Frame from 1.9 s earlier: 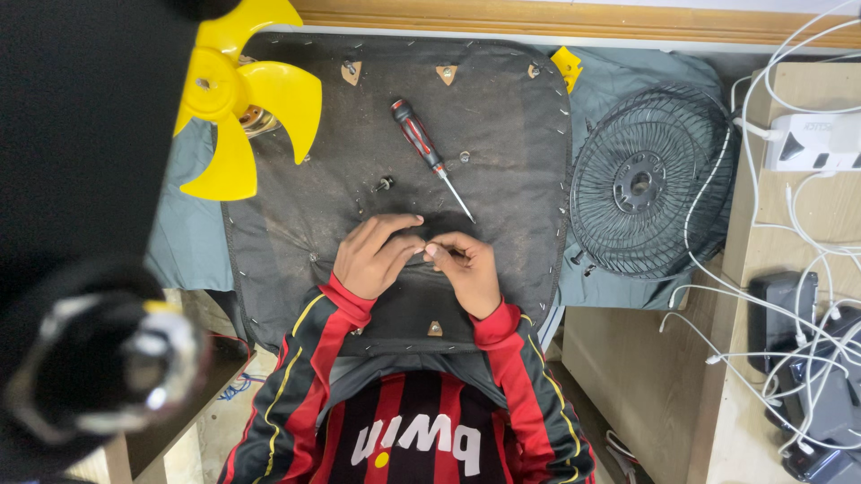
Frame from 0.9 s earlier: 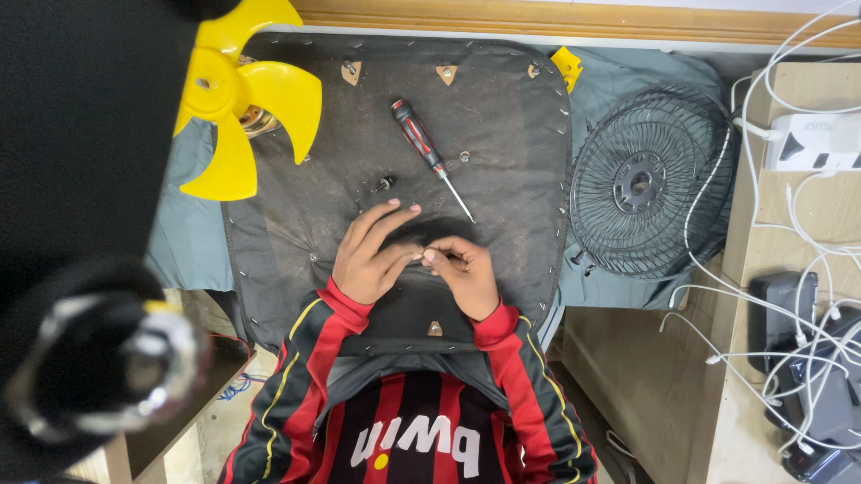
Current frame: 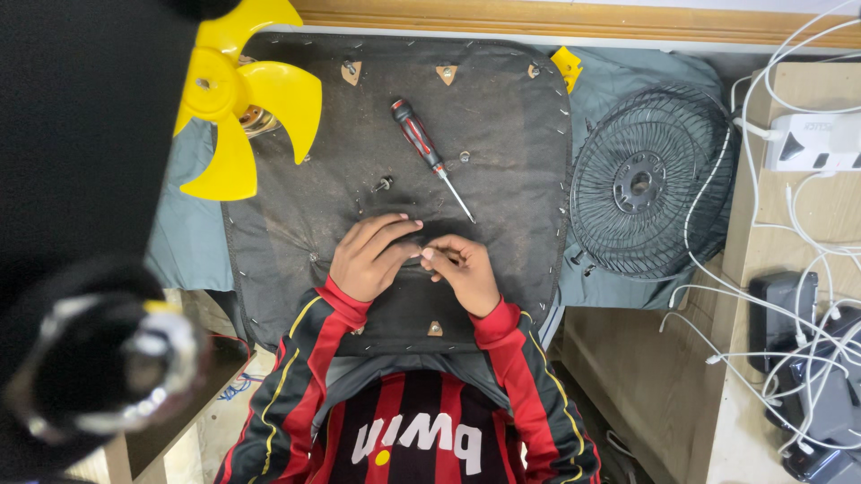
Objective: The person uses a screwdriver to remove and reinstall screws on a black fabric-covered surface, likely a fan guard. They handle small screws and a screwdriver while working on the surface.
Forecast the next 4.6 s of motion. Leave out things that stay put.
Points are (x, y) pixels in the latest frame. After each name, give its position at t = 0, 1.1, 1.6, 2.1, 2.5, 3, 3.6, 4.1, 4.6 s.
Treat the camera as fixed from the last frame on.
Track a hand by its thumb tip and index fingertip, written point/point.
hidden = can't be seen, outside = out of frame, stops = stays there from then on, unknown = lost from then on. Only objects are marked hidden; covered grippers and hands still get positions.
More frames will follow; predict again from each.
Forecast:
small metal screw: (422, 251) (419, 219) (419, 221) (417, 219) (418, 222) (420, 220) (421, 220) (421, 222) (407, 215)
left hand: (409, 255)/(415, 247) (413, 221)/(413, 213) (411, 220)/(413, 216) (413, 220)/(409, 216) (414, 222)/(409, 217) (413, 222)/(409, 216) (413, 222)/(409, 216) (415, 225)/(412, 219) (403, 213)/(401, 211)
right hand: (428, 252)/(424, 250) (420, 219)/(418, 218) (424, 222)/(423, 219) (422, 221)/(423, 221) (423, 223)/(423, 219) (426, 218)/(425, 218) (430, 221)/(427, 214) (434, 225)/(431, 220) (457, 184)/(454, 176)

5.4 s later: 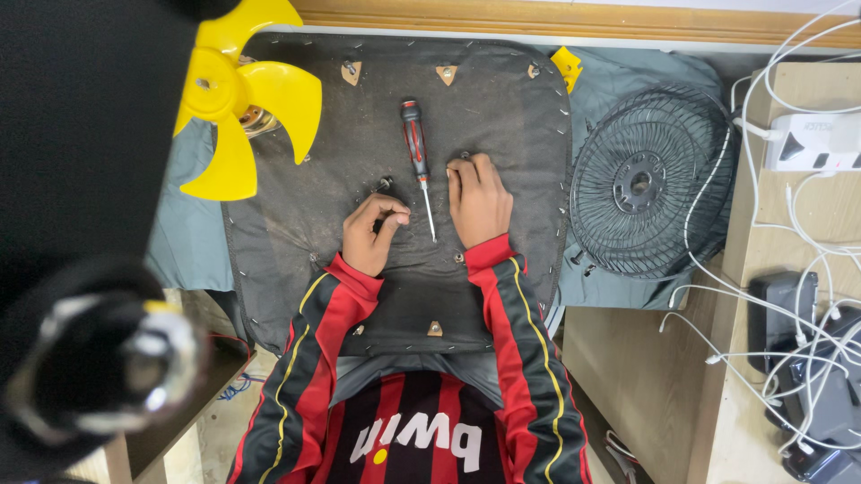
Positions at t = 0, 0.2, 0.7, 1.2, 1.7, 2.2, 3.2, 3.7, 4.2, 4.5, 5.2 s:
left hand: (406, 214)/(402, 210) (406, 214)/(402, 211) (406, 214)/(402, 211) (394, 208)/(393, 212) (397, 211)/(394, 212) (405, 209)/(403, 207) (408, 216)/(408, 213) (402, 215)/(397, 210) (423, 233)/(419, 218) (422, 233)/(416, 222) (412, 225)/(416, 208)
right hand: (449, 168)/(454, 165) (449, 188)/(454, 185) (452, 186)/(455, 177) (448, 167)/(451, 164) (462, 177)/(465, 176) (420, 221)/(420, 224) (418, 221)/(417, 214) (421, 221)/(415, 206) (415, 218)/(432, 225) (423, 225)/(429, 227) (420, 219)/(425, 217)

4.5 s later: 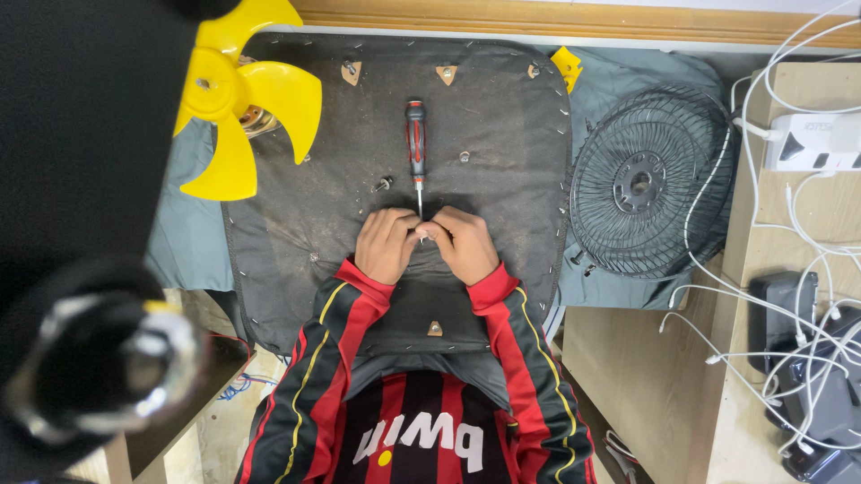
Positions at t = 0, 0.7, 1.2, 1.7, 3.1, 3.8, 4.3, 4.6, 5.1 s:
red and black screwdriver: (417, 157) (417, 157) (417, 157) (417, 157) (532, 205) (527, 207) (518, 219) (525, 241) (554, 246)
small bunch of dark screws: (383, 184) (383, 184) (383, 184) (383, 184) (319, 209) (313, 221) (335, 217) hidden hidden
left hand: (423, 232)/(417, 222) (413, 224)/(417, 208) (425, 233)/(417, 212) (374, 216)/(385, 202) (315, 210)/(300, 195) (308, 225)/(303, 216) (332, 221)/(329, 211) (397, 244)/(399, 235) (455, 265)/(460, 237)
right hand: (424, 224)/(430, 226) (420, 218)/(426, 216) (421, 215)/(426, 220) (408, 222)/(433, 199) (472, 215)/(476, 213) (473, 215)/(476, 212) (476, 238)/(477, 238) (480, 248)/(480, 249) (495, 249)/(502, 246)

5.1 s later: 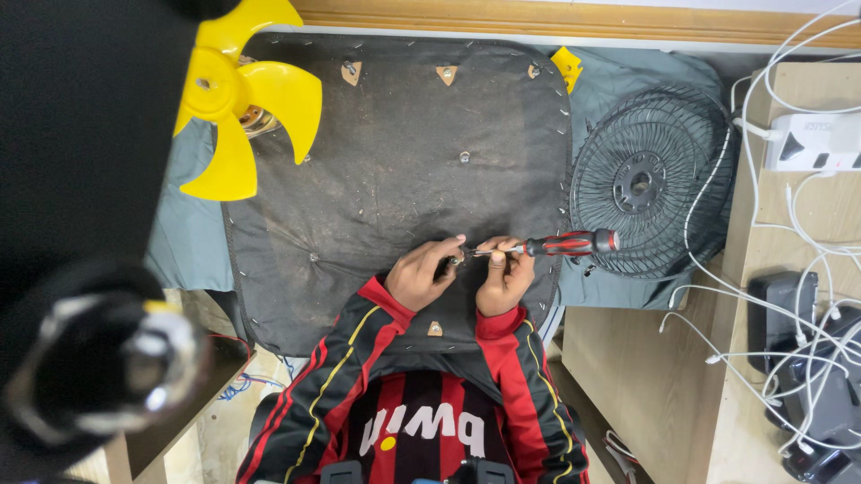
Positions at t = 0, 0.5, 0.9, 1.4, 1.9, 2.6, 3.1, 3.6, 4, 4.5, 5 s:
red and black screwdriver: (553, 246) (553, 247) (532, 263) (514, 257) (485, 278) (490, 266) (505, 263) (507, 270) (529, 259) (538, 181) (531, 147)
small bunch of dark screws: hidden hidden hidden hidden hidden hidden hidden hidden hidden (375, 185) (369, 208)
left hand: (454, 264)/(459, 236) (454, 263)/(463, 239) (458, 263)/(464, 233) (456, 260)/(465, 234) (458, 264)/(466, 231) (460, 265)/(467, 225) (459, 265)/(468, 227) (457, 265)/(466, 232) (453, 258)/(452, 228) (379, 181)/(385, 166) (397, 179)/(398, 158)
right hand: (494, 248)/(501, 245) (496, 250)/(503, 247) (481, 258)/(486, 255) (480, 256)/(475, 253) (451, 265)/(465, 257) (464, 260)/(464, 254) (477, 262)/(469, 256) (460, 266)/(472, 261) (472, 254)/(478, 236) (481, 171)/(491, 169) (479, 152)/(489, 148)

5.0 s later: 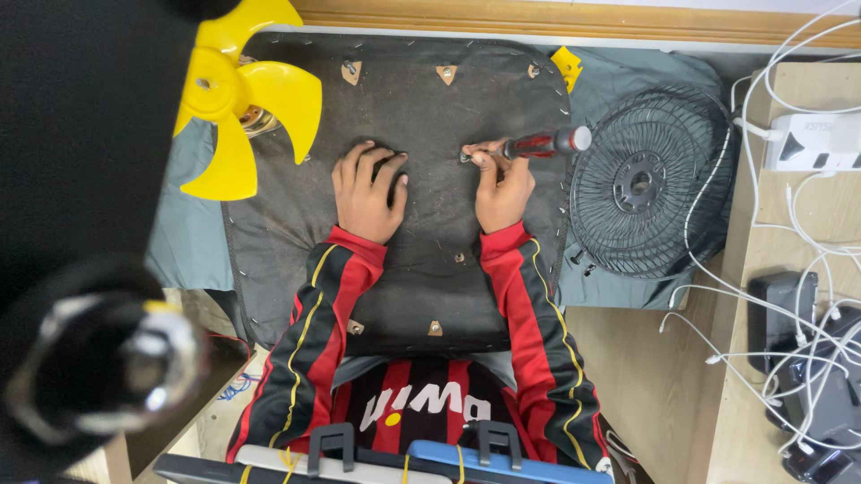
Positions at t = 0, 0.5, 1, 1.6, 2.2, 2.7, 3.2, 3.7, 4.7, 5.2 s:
red and black screwdriver: (533, 145) (536, 137) (518, 138) (526, 157) (525, 231) (532, 180) (526, 114) (499, 117) (458, 116) (492, 95)
black fabric-covered seat panel: (410, 196) (410, 196) (410, 196) (423, 217) (423, 268) (432, 266) stops
small bunch of dark screws: (374, 205) (369, 228) (369, 228) (369, 228) (369, 228) (369, 228) (369, 228) hidden hidden hidden
left hand: (401, 177)/(402, 157) (447, 187)/(444, 137) (453, 138)/(442, 80) (455, 157)/(443, 93) (457, 209)/(448, 151) (457, 225)/(447, 164) (456, 179)/(452, 144) (455, 156)/(451, 150) stops
right hand: (482, 150)/(491, 147) (480, 148)/(496, 138) (472, 149)/(485, 144) (480, 165)/(490, 160) (477, 224)/(484, 225) (486, 205)/(492, 198) (476, 134)/(484, 129) (464, 137)/(473, 134) (455, 144)/(460, 134) (462, 137)/(469, 127)

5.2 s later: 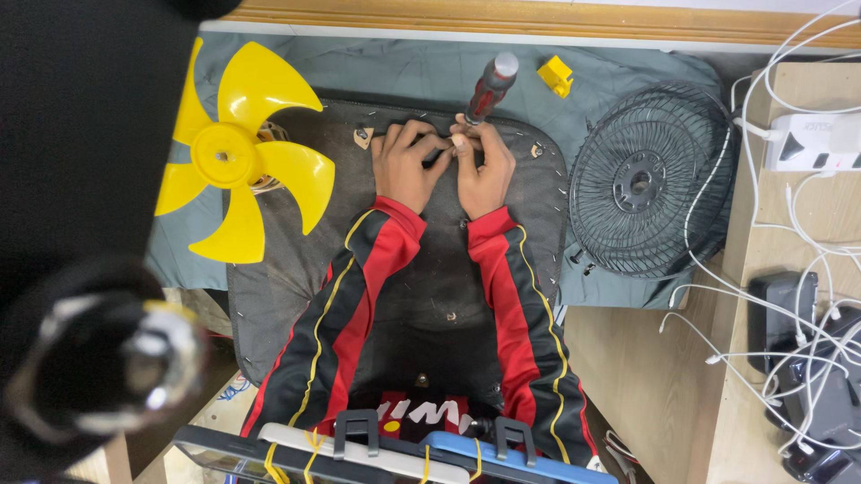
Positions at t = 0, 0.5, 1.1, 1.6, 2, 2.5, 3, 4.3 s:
red and black screwdriver: (487, 94) (482, 110) (497, 94) (480, 115) (484, 113) (502, 101) (457, 57) (485, 103)
right hand: (457, 136)/(464, 125) (453, 138)/(467, 133) (468, 135)/(468, 124) (464, 139)/(462, 131) (463, 138)/(461, 133) (467, 135)/(465, 130) (451, 135)/(465, 144) (463, 137)/(461, 132)

